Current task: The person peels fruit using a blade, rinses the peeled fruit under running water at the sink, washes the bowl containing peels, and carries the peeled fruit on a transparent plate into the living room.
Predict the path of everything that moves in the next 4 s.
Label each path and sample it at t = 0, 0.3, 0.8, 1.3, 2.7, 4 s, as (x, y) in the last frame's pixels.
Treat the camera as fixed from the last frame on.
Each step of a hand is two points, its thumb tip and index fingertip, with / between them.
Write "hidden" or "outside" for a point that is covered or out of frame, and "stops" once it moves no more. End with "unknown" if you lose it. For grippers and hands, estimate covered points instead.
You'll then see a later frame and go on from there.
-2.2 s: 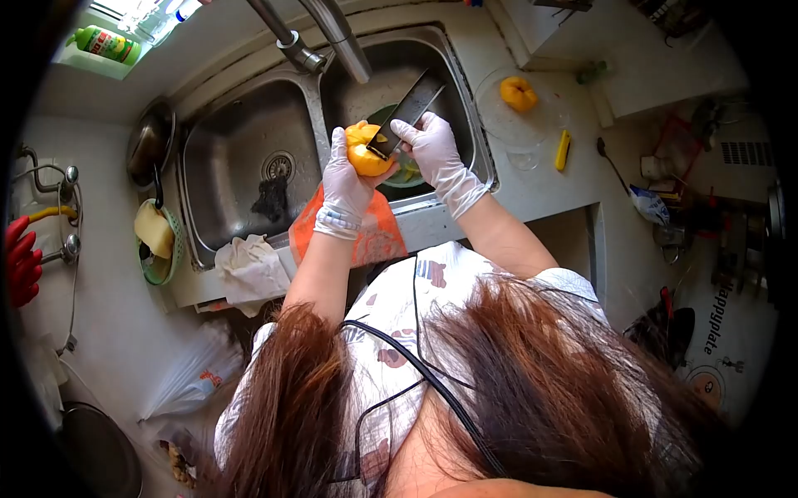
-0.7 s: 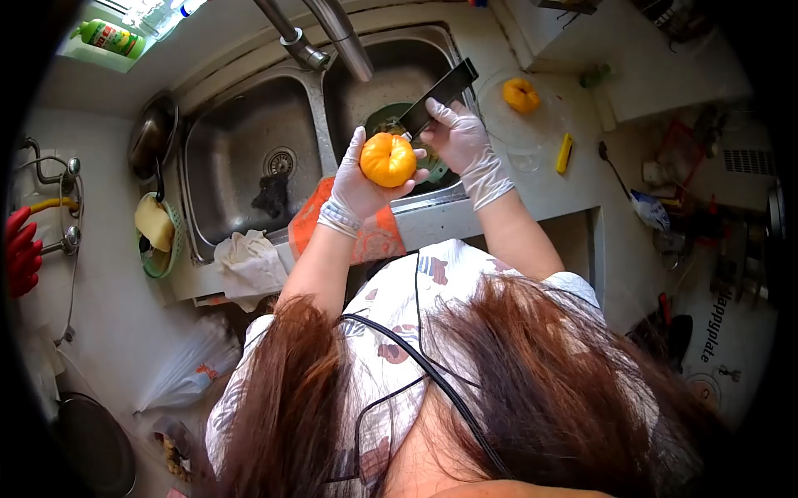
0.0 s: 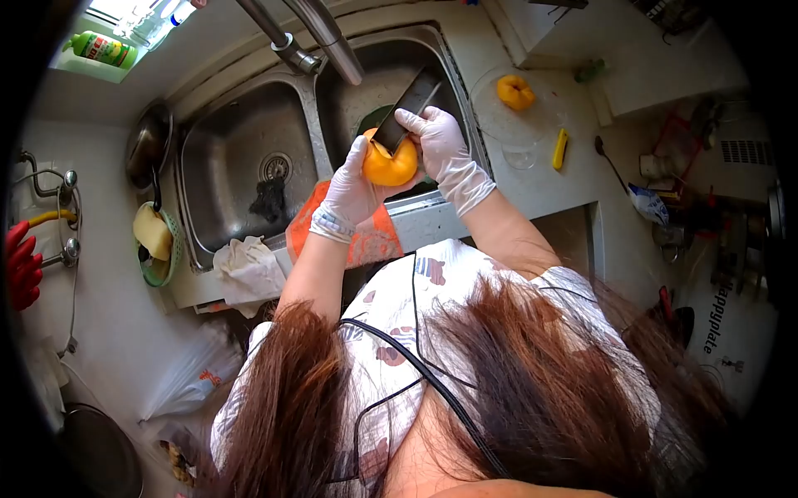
yellow flat peach: (389, 158) (391, 154) (350, 143) (361, 150) (374, 176) (376, 156)
flat metal peeler blade: (408, 110) (428, 106) (453, 117) (396, 122) (425, 90) (416, 112)
left hand: (356, 132)/(393, 129) (388, 160)/(393, 131) (350, 154)/(342, 116) (322, 135)/(366, 125) (353, 146)/(398, 160) (355, 135)/(381, 134)
right hand: (398, 110)/(398, 115) (415, 109)/(417, 116) (437, 118)/(440, 126) (387, 125)/(391, 133) (411, 95)/(417, 102) (416, 110)/(412, 113)

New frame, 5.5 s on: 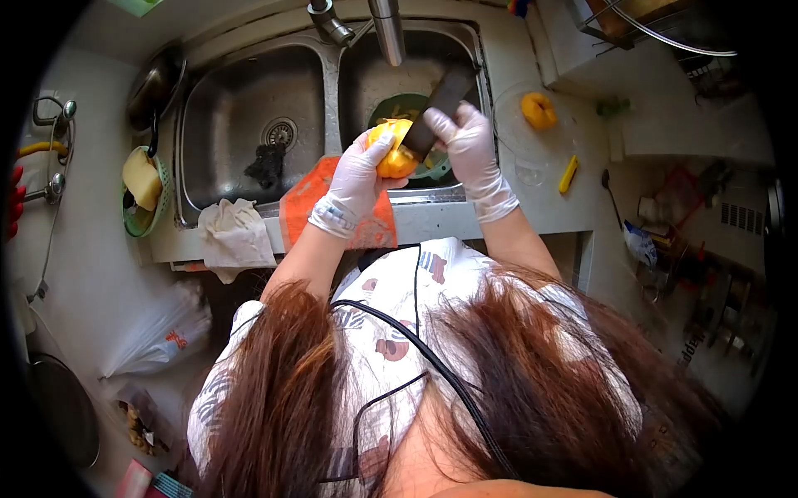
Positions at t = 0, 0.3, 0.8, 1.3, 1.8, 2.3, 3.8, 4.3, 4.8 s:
yellow flat peach: (393, 148) (396, 147) (392, 144) (397, 145) (389, 149) (392, 160) (410, 177) (412, 169) (407, 157)
flat metal peeler blade: (439, 112) (457, 103) (475, 86) (440, 94) (422, 105) (463, 105) (460, 92) (464, 95) (444, 101)
left hand: (390, 132)/(398, 129) (380, 132)/(401, 138) (372, 131)/(404, 136) (383, 133)/(415, 140) (386, 134)/(415, 142) (380, 144)/(425, 150) (395, 150)/(422, 157) (395, 141)/(417, 146) (385, 136)/(415, 141)
right hand: (429, 112)/(430, 112) (444, 105)/(446, 110) (464, 81)/(467, 92) (436, 91)/(438, 97) (411, 108)/(414, 102) (466, 96)/(460, 101) (452, 89)/(452, 94) (455, 90)/(456, 93) (439, 97)/(435, 103)

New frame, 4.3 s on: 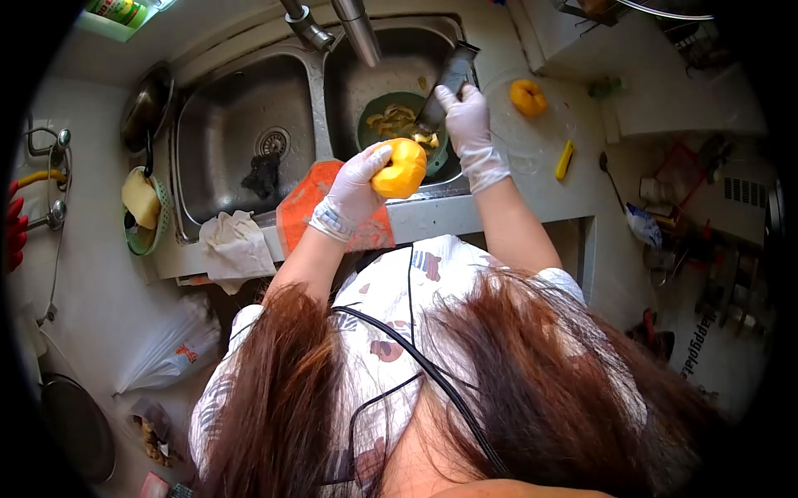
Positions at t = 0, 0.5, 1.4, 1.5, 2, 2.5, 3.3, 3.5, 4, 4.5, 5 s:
yellow flat peach: (399, 168) (394, 156) (383, 141) (381, 141) (386, 157) (394, 150) (388, 153) (387, 162) (381, 156) (387, 145) (388, 152)
flat metal peeler blade: (446, 88) (426, 97) (447, 93) (423, 101) (455, 112) (436, 129) (453, 91) (412, 114) (409, 112) (449, 98) (456, 100)
left hand: (379, 142)/(403, 144) (371, 138)/(401, 140) (375, 136)/(404, 132) (377, 134)/(406, 130) (381, 141)/(418, 146) (384, 135)/(398, 142) (372, 140)/(393, 145) (375, 140)/(397, 148) (379, 137)/(402, 143) (379, 136)/(413, 135) (386, 141)/(425, 144)
right hand: (437, 85)/(439, 87) (419, 93)/(417, 100) (438, 91)/(437, 96) (406, 105)/(411, 101) (454, 103)/(447, 108) (441, 117)/(429, 112) (442, 90)/(440, 100) (403, 117)/(404, 115) (396, 118)/(398, 120) (439, 95)/(439, 100) (453, 90)/(452, 101)

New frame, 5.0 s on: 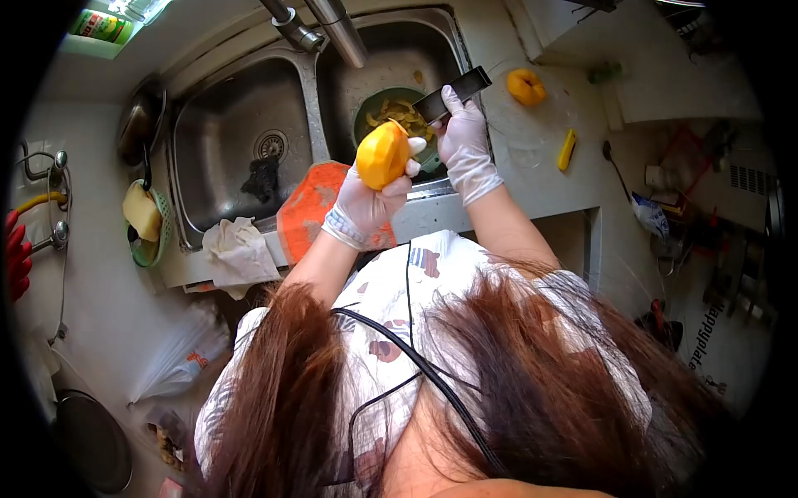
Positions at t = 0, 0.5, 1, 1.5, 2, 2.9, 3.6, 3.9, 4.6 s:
yellow flat peach: (383, 154) (381, 168) (382, 150) (376, 150) (375, 150) (368, 151) (378, 158) (379, 160) (348, 132)
flat metal peeler blade: (451, 96) (445, 104) (443, 99) (419, 112) (412, 109) (412, 106) (419, 102) (462, 90) (426, 150)
left hand: (380, 143)/(421, 144) (371, 149)/(418, 151) (367, 135)/(387, 136) (372, 137)/(378, 134) (359, 136)/(383, 137) (358, 141)/(398, 137) (355, 148)/(402, 148) (369, 148)/(390, 147) (359, 138)/(349, 118)
right hand: (447, 86)/(447, 97) (442, 95)/(431, 96) (446, 95)/(432, 92) (407, 113)/(417, 119) (403, 108)/(410, 117) (400, 108)/(408, 115) (420, 90)/(431, 102) (451, 81)/(455, 91) (427, 127)/(427, 118)

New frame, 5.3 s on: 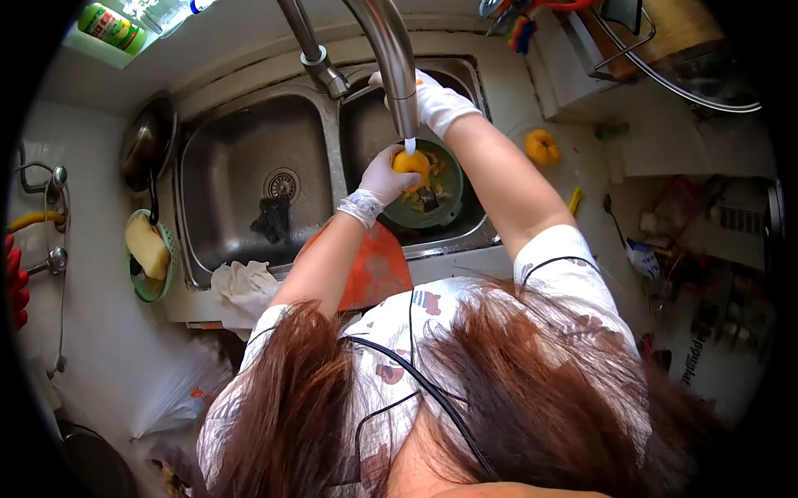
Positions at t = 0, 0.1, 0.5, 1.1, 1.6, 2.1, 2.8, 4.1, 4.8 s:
yellow flat peach: (411, 168) (415, 161) (389, 166) (410, 159) (412, 169) (408, 180) (442, 166) (538, 181) (538, 181)
flat metal peeler blade: (426, 195) (426, 195) (426, 195) (426, 195) hidden hidden hidden (415, 190) (445, 186)
left hand: (417, 178)/(408, 152) (426, 176)/(416, 150) (382, 177)/(390, 144) (396, 168)/(394, 139) (411, 156)/(420, 154) (403, 154)/(415, 161) (410, 151)/(426, 157) (379, 184)/(389, 188) (422, 155)/(427, 157)
right hand: (378, 88)/(381, 83) (401, 106)/(397, 91) (389, 157)/(390, 138) (421, 153)/(417, 140) (410, 166)/(415, 152) (409, 160)/(411, 142) (445, 169)/(454, 149) (411, 181)/(410, 184) (453, 182)/(447, 185)

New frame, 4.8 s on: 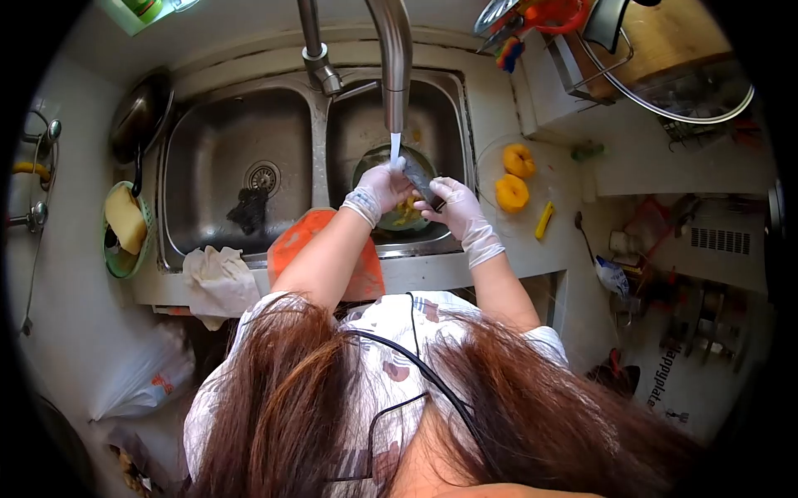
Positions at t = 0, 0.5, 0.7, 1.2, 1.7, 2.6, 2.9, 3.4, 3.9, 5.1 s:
flat metal peeler blade: (423, 187) (450, 159) (446, 57) outside outside outside hidden hidden hidden hidden
left hand: (403, 158)/(407, 160) (398, 137)/(410, 135) (382, 159)/(394, 159) (367, 189)/(381, 190) (393, 169)/(411, 172) (377, 186)/(394, 186) (378, 192)/(394, 191) (372, 172)/(384, 169) (382, 179)/(375, 174) (377, 88)/(378, 87)
right hand: (431, 184)/(425, 187) (450, 154)/(448, 152) (441, 76)/(438, 78) outside outside outside outside (386, 108)/(382, 112) (421, 171)/(424, 158) (426, 200)/(437, 192)

